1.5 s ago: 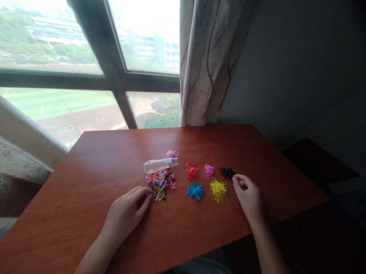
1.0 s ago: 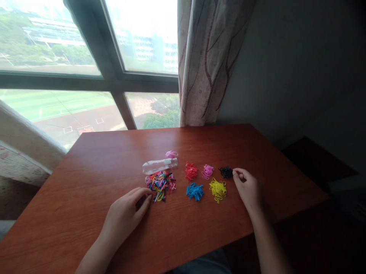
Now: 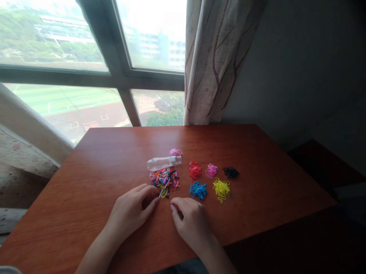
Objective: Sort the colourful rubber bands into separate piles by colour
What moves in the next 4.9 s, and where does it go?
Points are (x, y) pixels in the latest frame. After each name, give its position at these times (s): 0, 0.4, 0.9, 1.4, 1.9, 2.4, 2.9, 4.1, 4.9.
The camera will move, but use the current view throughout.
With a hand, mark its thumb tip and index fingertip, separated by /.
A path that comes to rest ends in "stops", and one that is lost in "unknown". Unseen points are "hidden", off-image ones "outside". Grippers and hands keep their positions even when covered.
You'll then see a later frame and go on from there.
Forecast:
light pink rubber band: hidden hidden (161, 194) (161, 193) (159, 194) (161, 193) (190, 178) (194, 168) hidden
left hand: (156, 198)/(158, 196) (154, 196)/(157, 195) (156, 199)/(158, 199) (157, 198)/(159, 198) (156, 197)/(158, 196) (159, 196)/(158, 196) (183, 178)/(185, 180) (194, 169)/(195, 170) (155, 190)/(156, 187)
right hand: (176, 206)/(172, 209) (176, 206)/(172, 210) (176, 207)/(172, 210) (176, 207)/(172, 210) (176, 207)/(172, 210) (176, 207)/(172, 209) (175, 207)/(171, 209) (175, 207)/(171, 209) (176, 200)/(177, 181)

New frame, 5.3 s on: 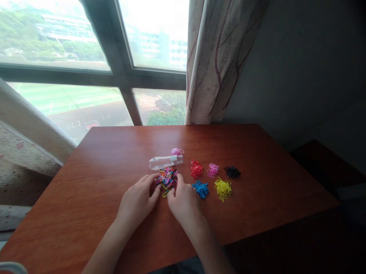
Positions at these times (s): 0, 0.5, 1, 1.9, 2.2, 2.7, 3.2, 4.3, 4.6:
black rubber band: hidden hidden hidden hidden (169, 203) (167, 203) (168, 200) (191, 194) (238, 175)
left hand: (158, 185)/(160, 178) (156, 195)/(158, 187) (155, 198)/(156, 196) (158, 203)/(160, 200) stops
right hand: (175, 191)/(178, 177) (176, 203)/(176, 184) (179, 202)/(181, 187) (179, 201)/(178, 193) (174, 207)/(173, 208) (172, 207)/(170, 208) (173, 203)/(170, 206) (198, 197)/(195, 199) (243, 177)/(242, 178)

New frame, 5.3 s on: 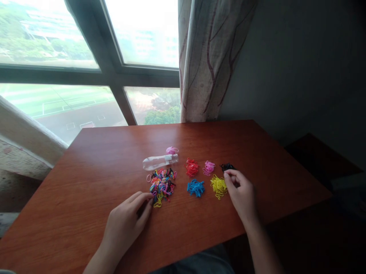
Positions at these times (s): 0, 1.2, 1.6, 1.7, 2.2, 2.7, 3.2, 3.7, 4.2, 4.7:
yellow rubber band: (157, 205) (157, 204) (157, 204) (157, 204) (171, 196) (221, 183) hidden hidden hidden hidden
left hand: (151, 203)/(152, 201) (152, 209)/(153, 207) (151, 208)/(153, 205) (151, 208)/(153, 206) (165, 198)/(167, 198) (217, 191)/(218, 193) (174, 184)/(176, 185) (150, 202)/(151, 200) (151, 205)/(152, 202) (151, 205)/(152, 205)
right hand: (226, 174)/(224, 175) (176, 211)/(172, 214) (176, 211)/(172, 214) (176, 211)/(172, 214) (175, 211)/(172, 214) (177, 213)/(170, 201) (176, 210)/(172, 211) (175, 203)/(170, 202) stops

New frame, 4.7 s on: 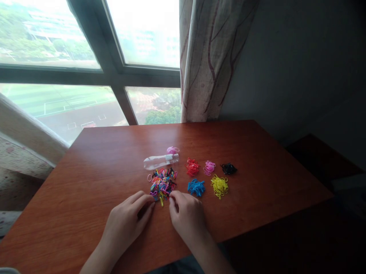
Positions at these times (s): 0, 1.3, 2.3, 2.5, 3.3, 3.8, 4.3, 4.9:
red rubber band: (168, 196) (167, 197) (191, 166) hidden hidden hidden hidden hidden
right hand: (174, 200)/(170, 201) (174, 200)/(172, 202) (195, 167)/(193, 169) (188, 181)/(185, 184) (173, 206)/(169, 208) (168, 208)/(166, 210) stops

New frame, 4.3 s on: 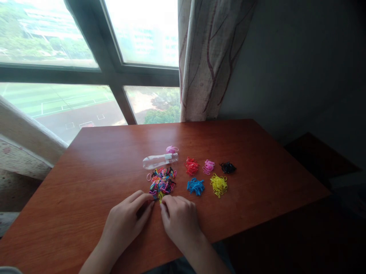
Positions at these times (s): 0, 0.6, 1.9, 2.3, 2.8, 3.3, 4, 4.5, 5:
black rubber band: (160, 199) (161, 199) (232, 168) (229, 164) hidden hidden hidden hidden hidden
yellow rubber band: hidden hidden (160, 200) (160, 200) (160, 200) (160, 200) (160, 201) (159, 200) (180, 188)
left hand: (151, 203)/(153, 203) (151, 204)/(153, 204) (153, 205)/(154, 203) (153, 205)/(155, 203) (152, 205)/(155, 204) (152, 202)/(155, 199) (159, 205)/(156, 206) (155, 205)/(155, 205) (176, 191)/(176, 192)
right hand: (166, 205)/(164, 209) (166, 205)/(164, 207) (237, 167)/(236, 168) (233, 163)/(231, 163) (208, 183)/(205, 185) (183, 208)/(180, 211) stops

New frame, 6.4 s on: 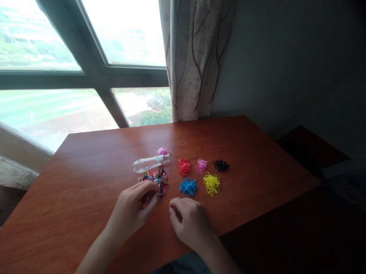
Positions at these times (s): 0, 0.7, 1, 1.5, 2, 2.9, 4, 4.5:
pink rubber band: hidden hidden hidden hidden (164, 194) (163, 193) (167, 191) (201, 173)
left hand: (157, 194)/(159, 196) (142, 205)/(144, 202) stops
right hand: (175, 209)/(172, 213) (172, 204)/(168, 205) (165, 198)/(161, 192) (168, 197)/(166, 193) (169, 196)/(167, 197) (168, 197)/(164, 198) (173, 194)/(170, 196) (206, 177)/(202, 177)

